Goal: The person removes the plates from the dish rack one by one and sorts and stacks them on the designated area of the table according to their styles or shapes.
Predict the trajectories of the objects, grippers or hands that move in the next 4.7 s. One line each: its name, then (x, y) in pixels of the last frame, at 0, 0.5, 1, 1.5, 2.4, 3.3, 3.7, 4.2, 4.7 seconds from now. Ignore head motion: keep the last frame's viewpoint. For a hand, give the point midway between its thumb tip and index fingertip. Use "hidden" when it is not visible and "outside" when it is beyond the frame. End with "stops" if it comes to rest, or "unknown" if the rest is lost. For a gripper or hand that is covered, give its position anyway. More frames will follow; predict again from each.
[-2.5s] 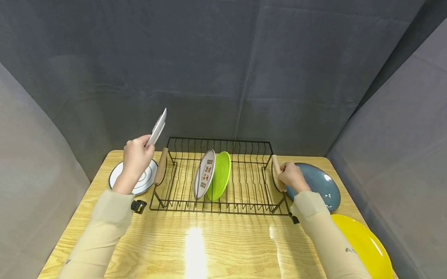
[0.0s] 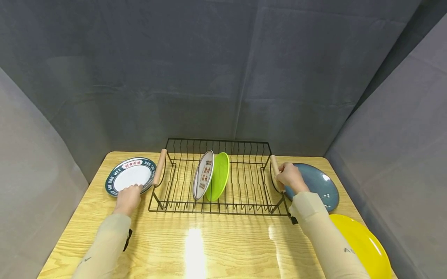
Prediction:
left hand: (149, 189) (151, 192) (150, 190) (151, 189) (165, 149) (215, 168) (221, 175) stops

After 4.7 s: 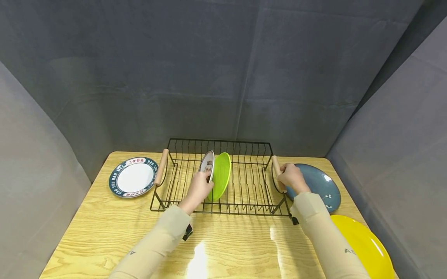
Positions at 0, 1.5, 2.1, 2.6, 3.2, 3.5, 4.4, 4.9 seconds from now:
white plate with red characters: (206, 170) (191, 153) (170, 131) (140, 145) (131, 167) (131, 172) (132, 176) (133, 177)
left hand: (219, 175) (194, 151) (170, 141) (151, 157) (146, 177) (147, 180) (149, 190) (151, 191)

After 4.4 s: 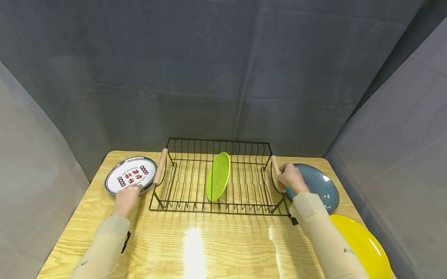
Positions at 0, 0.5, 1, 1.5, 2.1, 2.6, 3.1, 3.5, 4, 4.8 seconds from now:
left hand: (148, 190) (150, 191) (150, 190) (151, 191) (149, 174) (172, 153) (211, 159) (230, 167) (237, 173) (236, 174)

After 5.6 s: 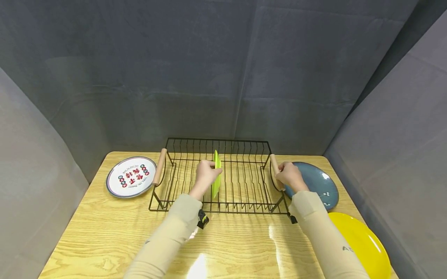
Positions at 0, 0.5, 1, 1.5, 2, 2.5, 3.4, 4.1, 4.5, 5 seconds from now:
lime green plate: (217, 174) (212, 167) (203, 152) (181, 140) (160, 143) (130, 166) (115, 216) (108, 229) (107, 232) (105, 233)
left hand: (228, 167) (218, 156) (207, 146) (186, 141) (162, 152) (142, 178) (127, 232) (123, 242) (123, 246) (125, 249)

